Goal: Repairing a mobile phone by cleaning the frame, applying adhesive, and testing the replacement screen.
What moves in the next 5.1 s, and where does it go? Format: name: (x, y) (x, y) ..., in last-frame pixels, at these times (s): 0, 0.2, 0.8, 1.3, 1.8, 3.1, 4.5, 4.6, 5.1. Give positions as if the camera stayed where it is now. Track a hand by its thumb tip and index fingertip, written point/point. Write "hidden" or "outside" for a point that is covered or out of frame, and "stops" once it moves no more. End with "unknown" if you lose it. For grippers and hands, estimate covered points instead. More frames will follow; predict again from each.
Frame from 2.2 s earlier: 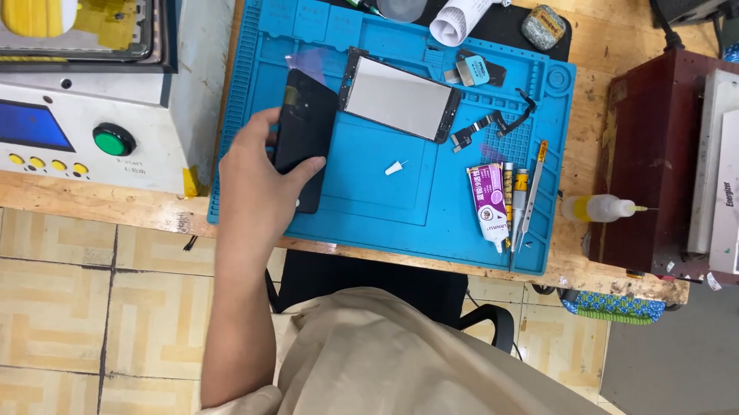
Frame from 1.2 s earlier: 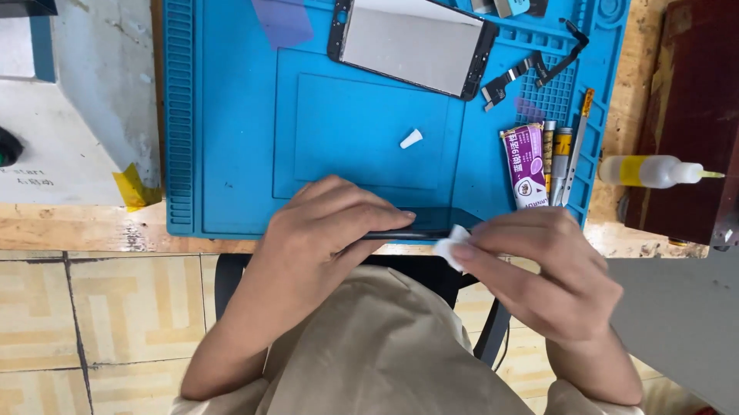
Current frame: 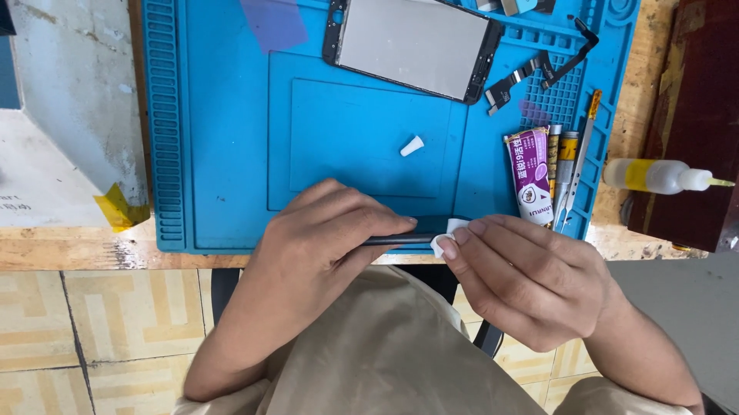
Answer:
black smartphone: (393, 239) (394, 244) (412, 224) (415, 225) (415, 226) (413, 265) (316, 228) stops
white cleaning wipe: (448, 237) (452, 245) (442, 262) (431, 264) (443, 262) (459, 238) outside stops
purple and white glue tube: (530, 176) (530, 176) (530, 176) (530, 176) (530, 176) (530, 176) (655, 198) (639, 204) (620, 249)
small white glue cap: (412, 146) (412, 146) (412, 146) (412, 146) (412, 146) (412, 146) (430, 166) (484, 209) (554, 330)
left hand: (392, 247)/(413, 224) (389, 251)/(411, 228) (392, 245)/(413, 225) (396, 243)/(413, 227) (396, 246)/(413, 226) (413, 271)/(429, 247) (477, 206)/(478, 190) (532, 262)/(547, 250) (632, 397)/(664, 388)
right hand: (448, 250)/(450, 249) (445, 253)/(449, 256) (444, 261)/(446, 265) (437, 266)/(440, 264) (447, 267)/(450, 262) (481, 273)/(484, 272) (697, 252)/(680, 199) (686, 253)/(662, 204) (676, 292)/(650, 224)

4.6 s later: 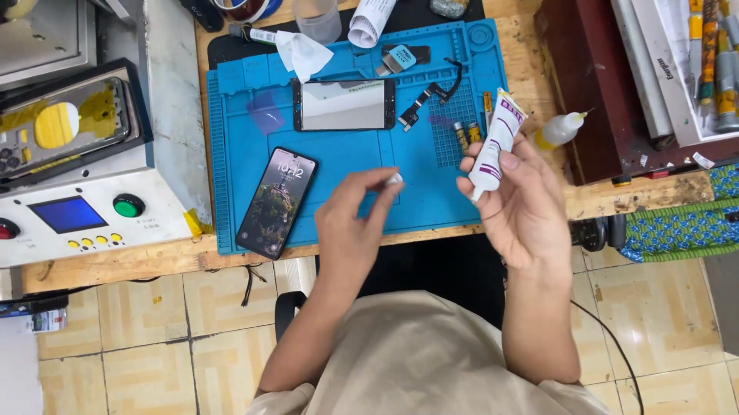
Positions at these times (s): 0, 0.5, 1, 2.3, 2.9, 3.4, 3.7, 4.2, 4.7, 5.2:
black smartphone: (277, 203) (277, 203) (277, 203) (277, 203) (277, 203) (277, 203) (277, 203) (264, 194) (383, 192) (392, 226)
purple and white glue tube: (497, 143) (484, 174) (477, 177) (524, 181) (451, 168) (410, 178) (476, 38) (488, 18) (488, 18) hidden
small white glue cap: (395, 179) (434, 233) (430, 230) (427, 211) (428, 212) (398, 230) (422, 185) (460, 112) (498, 40) hidden
left hand: (402, 190)/(398, 176) (444, 240)/(434, 215) (439, 237)/(430, 216) (432, 220)/(424, 201) (429, 223)/(418, 207) (410, 239)/(400, 227) (322, 233)/(252, 168) (285, 226)/(231, 171) (371, 218)/(331, 177) (356, 191)/(352, 174)
right hand: (504, 156)/(492, 134) (499, 181)/(477, 146) (491, 181)/(468, 149) (519, 191)/(542, 155) (464, 180)/(448, 153) (427, 182)/(401, 158) (464, 48)/(480, 39) (437, 65)/(438, 80) (407, 180)/(367, 180) (424, 220)/(367, 231)

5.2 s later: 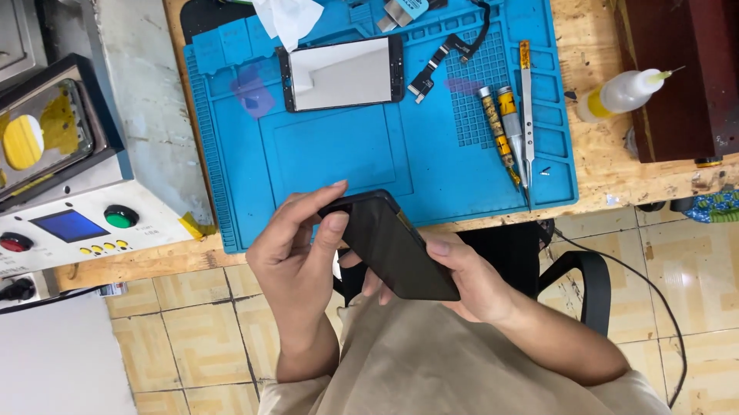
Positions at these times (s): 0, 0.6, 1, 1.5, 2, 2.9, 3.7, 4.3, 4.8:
left hand: (343, 210)/(337, 190) (342, 210)/(334, 192) (344, 220)/(336, 195) (344, 219)/(337, 197) stops

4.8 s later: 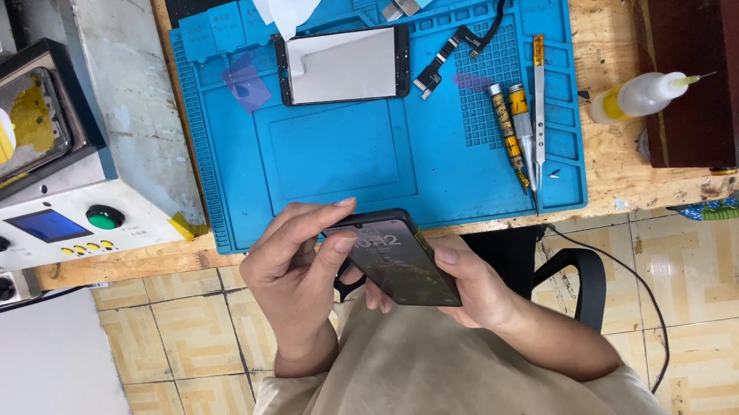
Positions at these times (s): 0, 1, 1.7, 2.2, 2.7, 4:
right hand: (433, 247)/(360, 266) (434, 249)/(358, 268) (434, 258)/(356, 271) (433, 261)/(358, 282) (433, 261)/(357, 271) (444, 252)/(356, 273)

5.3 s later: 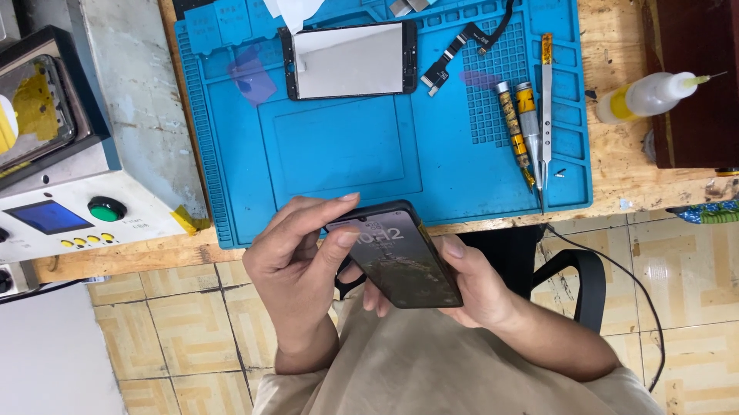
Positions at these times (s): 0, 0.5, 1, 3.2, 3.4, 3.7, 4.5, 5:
black smartphone: (395, 255) (319, 186) (235, 164) (219, 166) (222, 161) (232, 160) stops
gold-edged foldable phone: hidden hidden hidden hidden outside (340, 251) (352, 218) (360, 211)
stack of flat screen panels: hidden hidden hidden hidden outside (335, 242) (353, 233) (355, 227)
left hand: (352, 227)/(344, 203) (330, 274)/(248, 172) (252, 214)/(176, 191) (230, 197)/(152, 175) (247, 196)/(159, 179) (219, 247)/(155, 208) (344, 249)/(347, 163) (342, 248)/(352, 151)
right hand: (442, 237)/(356, 249) (346, 210)/(269, 171) (102, 223)/(33, 140) unknown

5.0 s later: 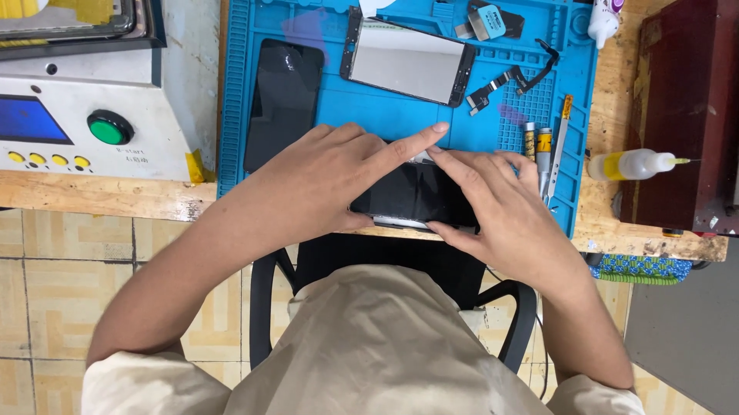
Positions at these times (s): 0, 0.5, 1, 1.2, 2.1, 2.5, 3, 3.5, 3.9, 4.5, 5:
gold-edged foldable phone: (413, 193) (410, 192) (425, 183) (421, 167) (380, 180) (383, 186) (382, 186) (379, 184) (383, 182) (378, 184) (386, 187)
stack of flat screen panels: (400, 207) (394, 207) (443, 195) stops
left hand: (375, 226)/(438, 135) (377, 229)/(429, 122) (370, 251)/(377, 51) (329, 185)/(386, 71) (309, 114)/(423, 93) (323, 102)/(442, 105) (333, 101)/(440, 109) (314, 108)/(435, 113) (316, 113)/(441, 110) (312, 117)/(437, 111) (324, 115)/(444, 119)
right hand: (429, 227)/(432, 152) (431, 226)/(429, 145) (436, 232)/(471, 148) (431, 225)/(500, 154) (404, 259)/(462, 208) (436, 277)/(476, 241) (436, 284)/(468, 245) (449, 268)/(476, 223) (455, 262)/(478, 214) (438, 318)/(443, 268) (417, 310)/(412, 218)

